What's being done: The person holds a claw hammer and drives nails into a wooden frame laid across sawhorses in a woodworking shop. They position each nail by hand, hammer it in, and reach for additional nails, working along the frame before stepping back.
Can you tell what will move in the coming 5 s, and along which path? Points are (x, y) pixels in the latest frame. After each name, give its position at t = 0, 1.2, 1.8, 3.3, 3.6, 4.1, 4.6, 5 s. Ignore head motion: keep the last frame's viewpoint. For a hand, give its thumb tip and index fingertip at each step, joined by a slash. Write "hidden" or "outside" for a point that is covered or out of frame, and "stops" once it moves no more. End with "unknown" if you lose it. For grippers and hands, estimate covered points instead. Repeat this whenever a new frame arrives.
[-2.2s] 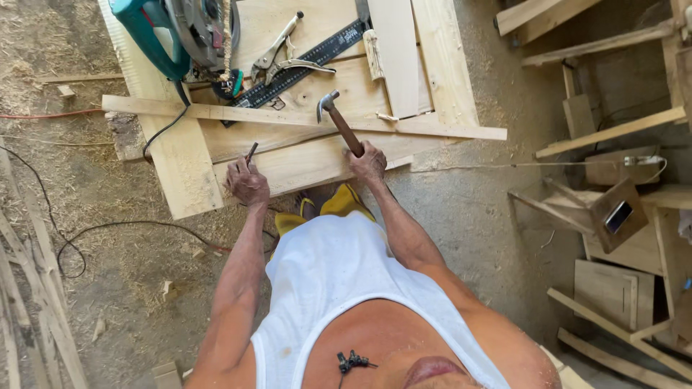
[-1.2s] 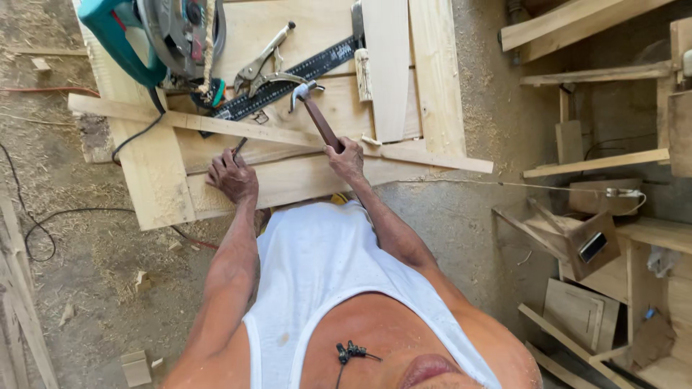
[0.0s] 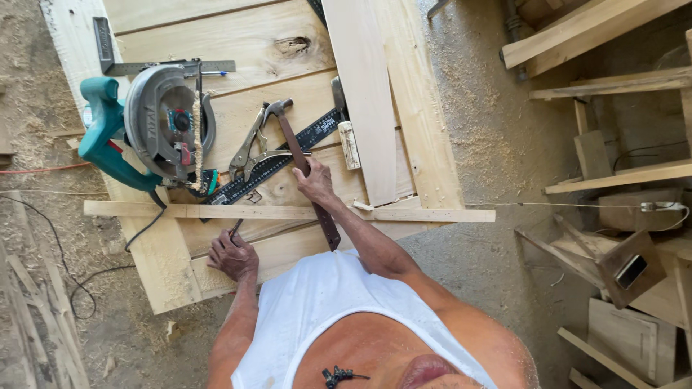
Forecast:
wide pale tapered wooden board: (361, 86) (361, 86) (383, 129) hidden (371, 134) (360, 92) (361, 85) (361, 85)
right hand: (288, 163)/(297, 155) (363, 188)/(393, 169) (365, 187)/(385, 170) unknown

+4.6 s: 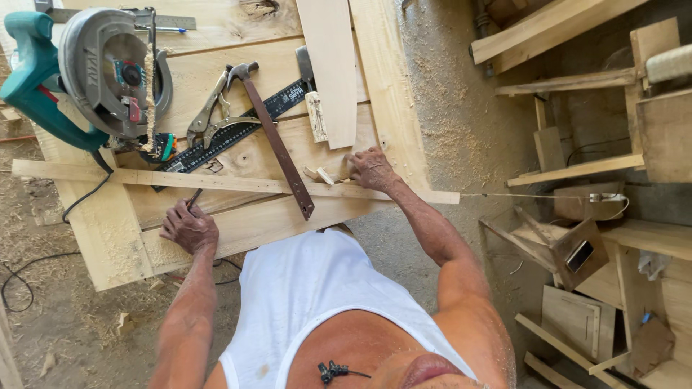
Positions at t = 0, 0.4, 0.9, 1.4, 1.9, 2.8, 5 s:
dark metal nail punch: (194, 199) (195, 199) (195, 198) (196, 194) (198, 206) (194, 203) (140, 281)
long thin wooden strip: (238, 184) (238, 184) (234, 183) (221, 184) (208, 200) (273, 212) (306, 191)
left hand: (193, 203)/(184, 197) (194, 203)/(184, 198) (194, 200)/(187, 196) (194, 194)/(187, 190) (201, 202)/(199, 200) (195, 192)/(191, 196) (150, 264)/(145, 264)
right hand: (350, 174)/(345, 156) (350, 177)/(346, 159) (357, 196)/(364, 177) (358, 198)/(360, 181) (351, 248)/(353, 237) (360, 230)/(378, 234) (284, 142)/(310, 120)

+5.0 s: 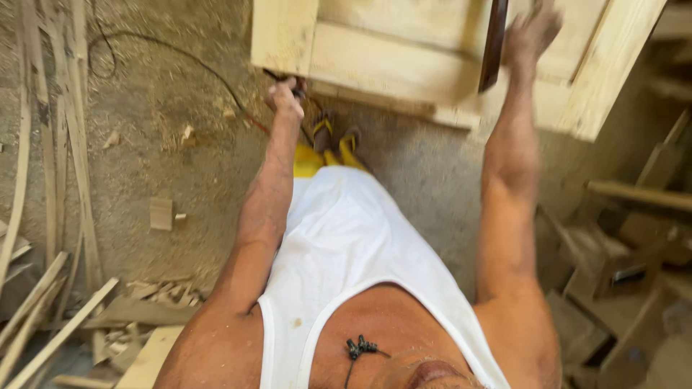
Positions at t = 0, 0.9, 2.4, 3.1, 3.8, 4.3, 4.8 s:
dark metal nail punch: (277, 78) (217, 139) hidden outside outside outside outside
long thin wooden strip: (510, 54) outside (501, 39) (501, 39) hidden hidden hidden
left hand: (294, 65)/(288, 63) (234, 124)/(226, 126) outside outside outside outside outside
right hand: outside (486, 38)/(506, 35) outside outside outside unknown

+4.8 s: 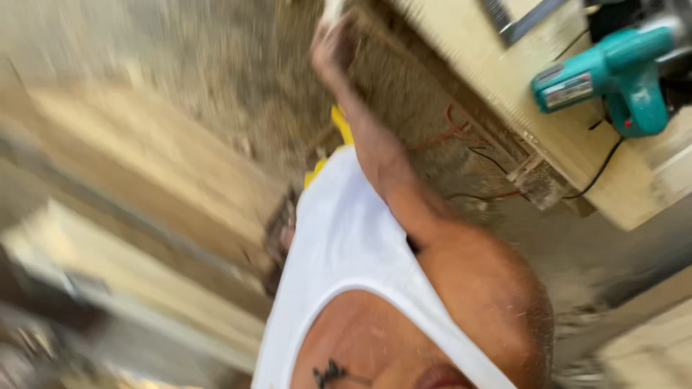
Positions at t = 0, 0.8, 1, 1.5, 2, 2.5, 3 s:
dark metal nail punch: (298, 175) (263, 1) (332, 34) (483, 154) (568, 147) (664, 140) (675, 189)
scraper with whitish handle: (334, 10) outside outside outside hidden hidden hidden
left hand: (288, 211)/(290, 216) (275, 13)/(276, 13) (330, 47)/(334, 47) (478, 163)/(474, 161) unknown
right hand: outside (399, 126)/(417, 116) (384, 198)/(380, 200) (432, 254)/(423, 252) (538, 310)/(532, 304) (569, 310)/(564, 308) outside

